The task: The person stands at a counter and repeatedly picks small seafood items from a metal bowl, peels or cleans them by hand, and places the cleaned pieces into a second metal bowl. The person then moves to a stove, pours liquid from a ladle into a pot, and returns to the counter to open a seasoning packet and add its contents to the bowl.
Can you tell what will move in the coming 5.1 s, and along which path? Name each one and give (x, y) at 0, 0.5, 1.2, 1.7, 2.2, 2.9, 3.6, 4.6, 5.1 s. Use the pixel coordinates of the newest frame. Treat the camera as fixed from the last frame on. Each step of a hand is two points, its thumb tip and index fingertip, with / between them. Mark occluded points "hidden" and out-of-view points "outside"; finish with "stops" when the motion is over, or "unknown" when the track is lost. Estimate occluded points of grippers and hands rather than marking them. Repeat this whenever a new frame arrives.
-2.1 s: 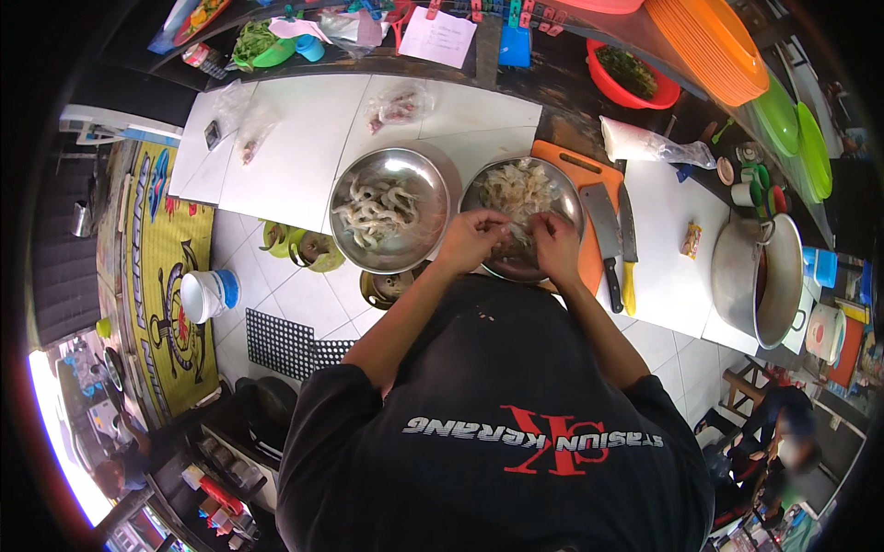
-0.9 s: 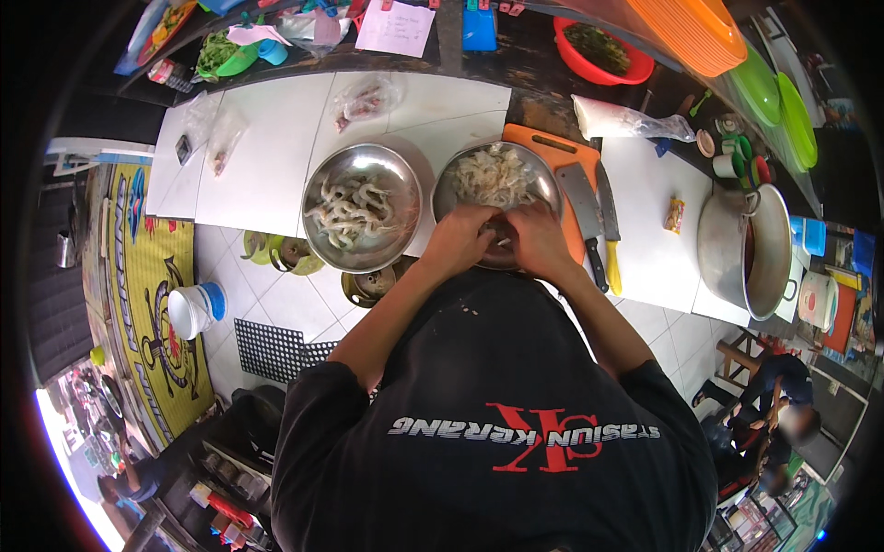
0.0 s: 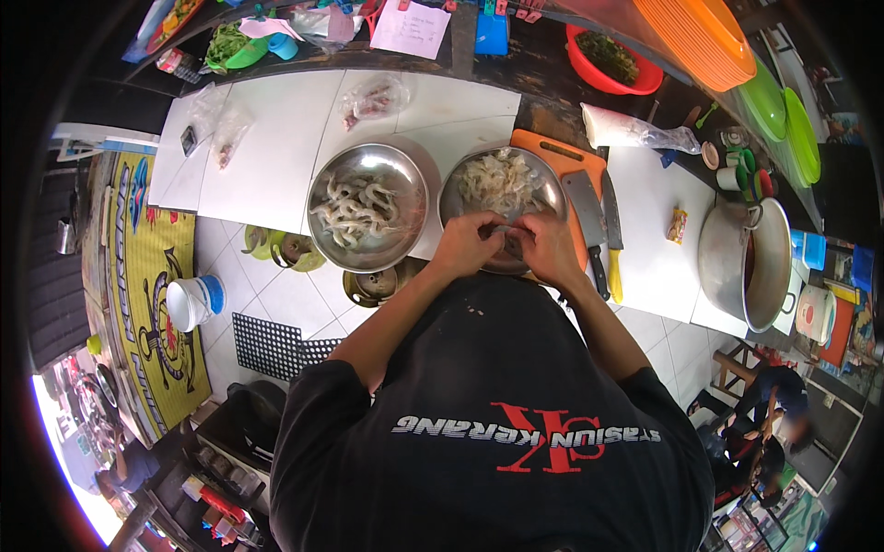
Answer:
raw shrimp: (503, 228) (480, 220) (503, 210) (500, 212) (501, 216) (489, 210) (368, 218) hidden hidden
left hand: (501, 235)/(502, 224) (475, 226)/(480, 214) (492, 217)/(494, 208) (495, 211)/(499, 207) (496, 217)/(497, 211) (477, 206)/(480, 200) (360, 216)/(364, 209) (366, 212)/(367, 197) (485, 230)/(491, 211)
right hand: (512, 232)/(518, 230) (513, 195)/(512, 181) (504, 218)/(506, 214) (504, 217)/(506, 211) (507, 217)/(507, 215) (534, 191)/(531, 190) (532, 181)/(523, 163) (506, 232)/(509, 225) (506, 235)/(510, 226)

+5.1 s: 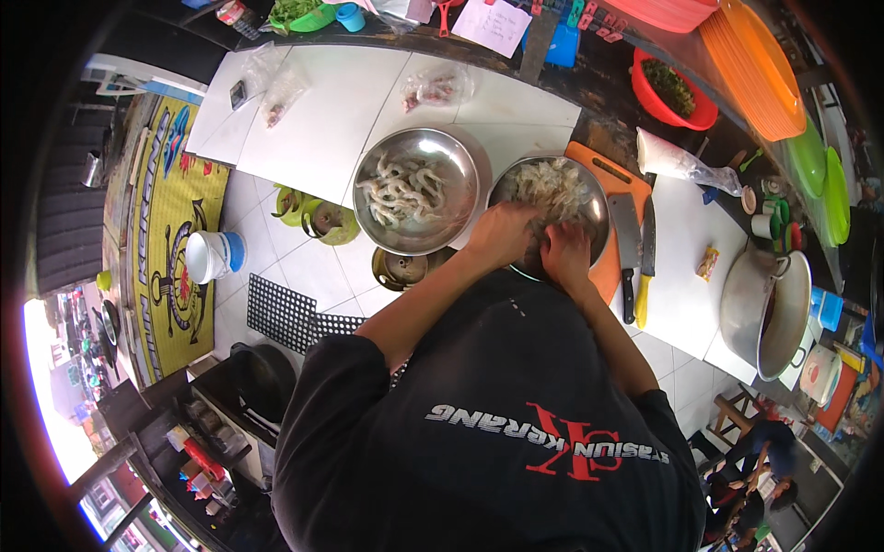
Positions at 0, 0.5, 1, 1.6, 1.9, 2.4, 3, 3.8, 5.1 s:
left hand: (527, 234)/(535, 216) (526, 233)/(530, 215) (541, 237)/(545, 215) (537, 222)/(527, 217) (540, 225)/(531, 224) (545, 239)/(548, 226) (529, 233)/(528, 224) (535, 227)/(538, 222) (529, 221)/(534, 213)
right hand: (544, 243)/(549, 234) (549, 248)/(550, 241) (556, 233)/(553, 226) (548, 242)/(557, 232) (547, 249)/(549, 239) (560, 237)/(558, 235) (574, 215)/(572, 214) (549, 227)/(548, 224) (561, 214)/(559, 217)

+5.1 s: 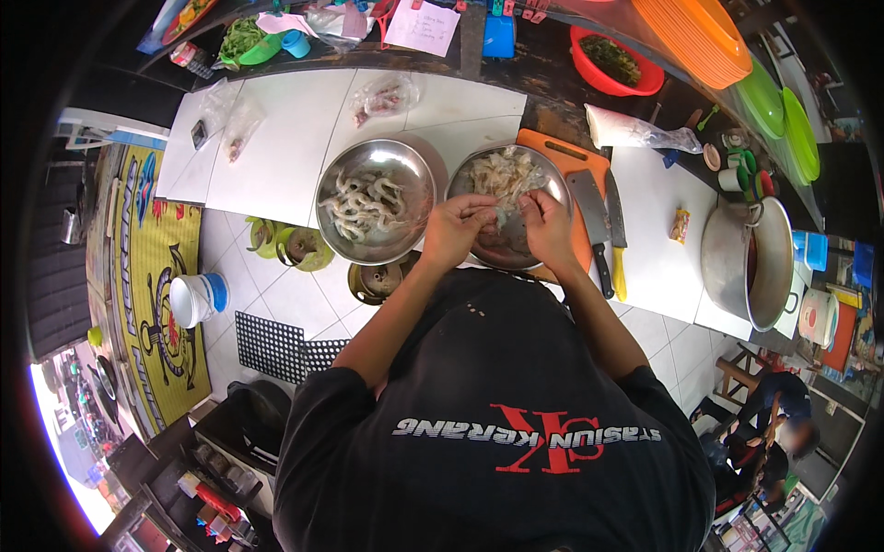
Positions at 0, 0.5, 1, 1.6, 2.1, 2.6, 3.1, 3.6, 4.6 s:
raw shrimp: (501, 213) (370, 202) hidden hidden hidden hidden hidden hidden hidden
raw shrimp: hidden hidden hidden (510, 228) (486, 221) (502, 216) (512, 200) (506, 212) (426, 201)
left hand: (490, 211)/(493, 203) (370, 200)/(363, 190) (483, 229)/(475, 221) (503, 231)/(504, 222) (481, 226)/(482, 217) (495, 224)/(495, 216) (509, 204)/(511, 200) (500, 209)/(504, 207) (419, 203)/(421, 195)
right hand: (521, 200)/(519, 203) (536, 187)/(529, 178) (498, 244)/(500, 234) (516, 230)/(519, 226) (530, 195)/(527, 188) (506, 221)/(503, 217) (521, 200)/(522, 196) (516, 209)/(514, 203) (527, 172)/(527, 165)

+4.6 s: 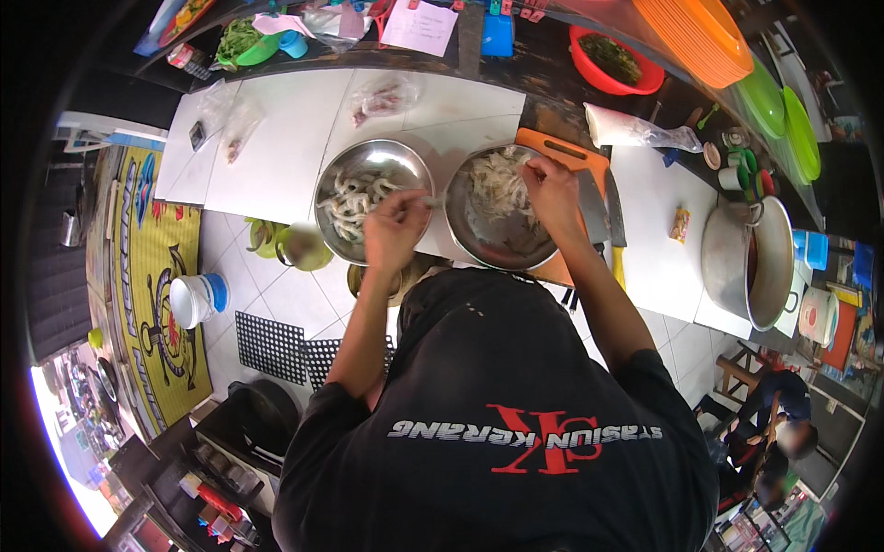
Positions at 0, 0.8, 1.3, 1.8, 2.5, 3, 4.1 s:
raw shrimp: hidden hidden (501, 214) (503, 221) (479, 205) (497, 215) (500, 202)
left hand: (419, 204)/(420, 196) (446, 220)/(438, 198) (495, 219)/(496, 197) (499, 223)/(502, 209) (470, 210)/(475, 202) (491, 219)/(499, 211) (481, 199)/(476, 184)
right hand: (527, 172)/(527, 164) (548, 269)/(547, 260) (516, 217)/(503, 206) (510, 226)/(512, 224) (526, 197)/(526, 188) (505, 219)/(503, 211) (522, 198)/(519, 199)

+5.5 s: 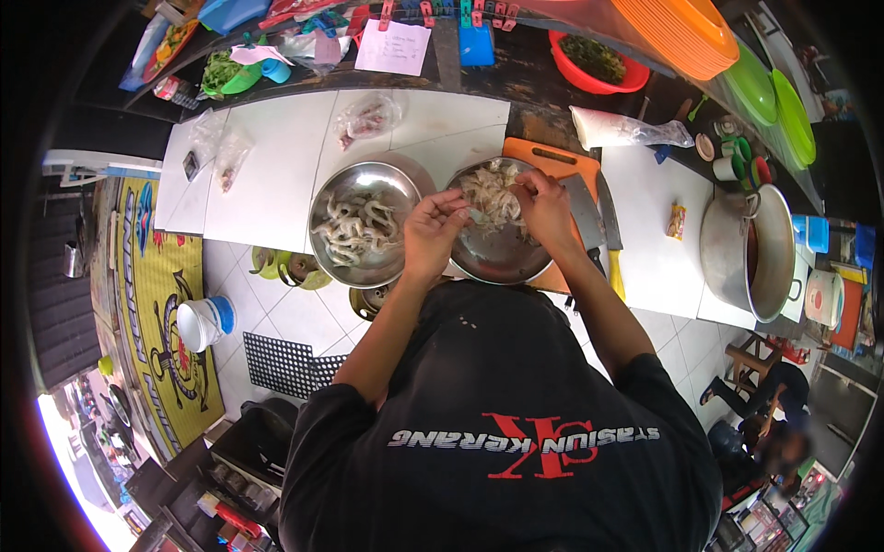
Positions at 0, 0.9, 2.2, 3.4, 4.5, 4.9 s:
raw shrimp: hidden hidden (490, 245) (493, 230) (487, 223) (491, 223)
left hand: (463, 211)/(459, 192) (478, 242)/(473, 217) (488, 241)/(485, 232) (487, 235)/(488, 224) stops
right hand: (520, 189)/(518, 185) (529, 275)/(531, 256) (500, 242)/(502, 238) (494, 228)/(490, 226) (491, 234)/(490, 225) (500, 219)/(499, 222)

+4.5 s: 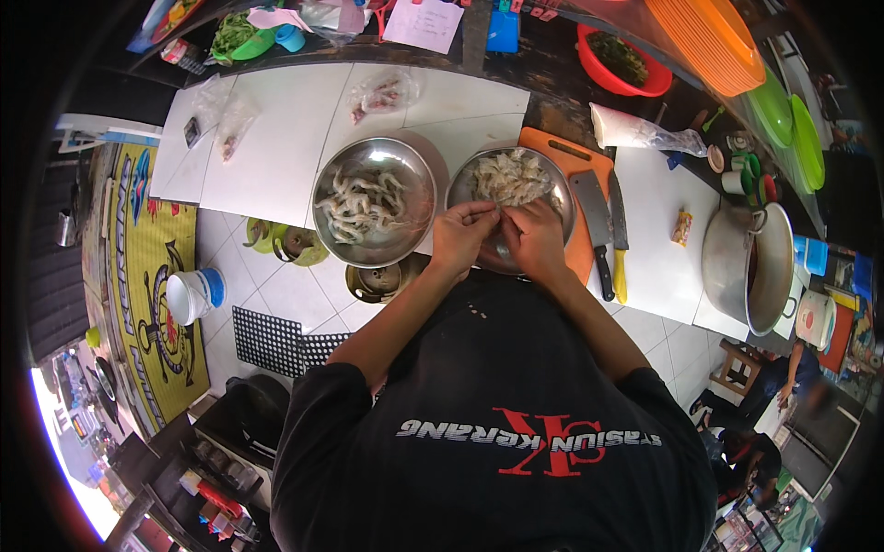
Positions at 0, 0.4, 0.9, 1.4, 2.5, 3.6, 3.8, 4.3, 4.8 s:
raw shrimp: (500, 211) (504, 211) (484, 206) (358, 206) hidden hidden hidden hidden hidden
raw shrimp: hidden hidden hidden hidden (520, 217) (489, 211) (486, 216) (507, 204) (508, 214)
left hand: (496, 213)/(495, 205) (496, 217)/(497, 207) (473, 208)/(476, 197) (368, 205)/(359, 193) (519, 223)/(518, 200) (483, 216)/(484, 208) (481, 225)/(477, 212) (501, 199)/(505, 192) (499, 208)/(498, 202)
right hand: (504, 222)/(503, 213) (513, 208)/(511, 210) (528, 192)/(526, 194) (546, 216)/(536, 205) (530, 223)/(533, 214) (495, 219)/(496, 211) (489, 227)/(497, 225) (519, 208)/(519, 207) (519, 224)/(527, 219)

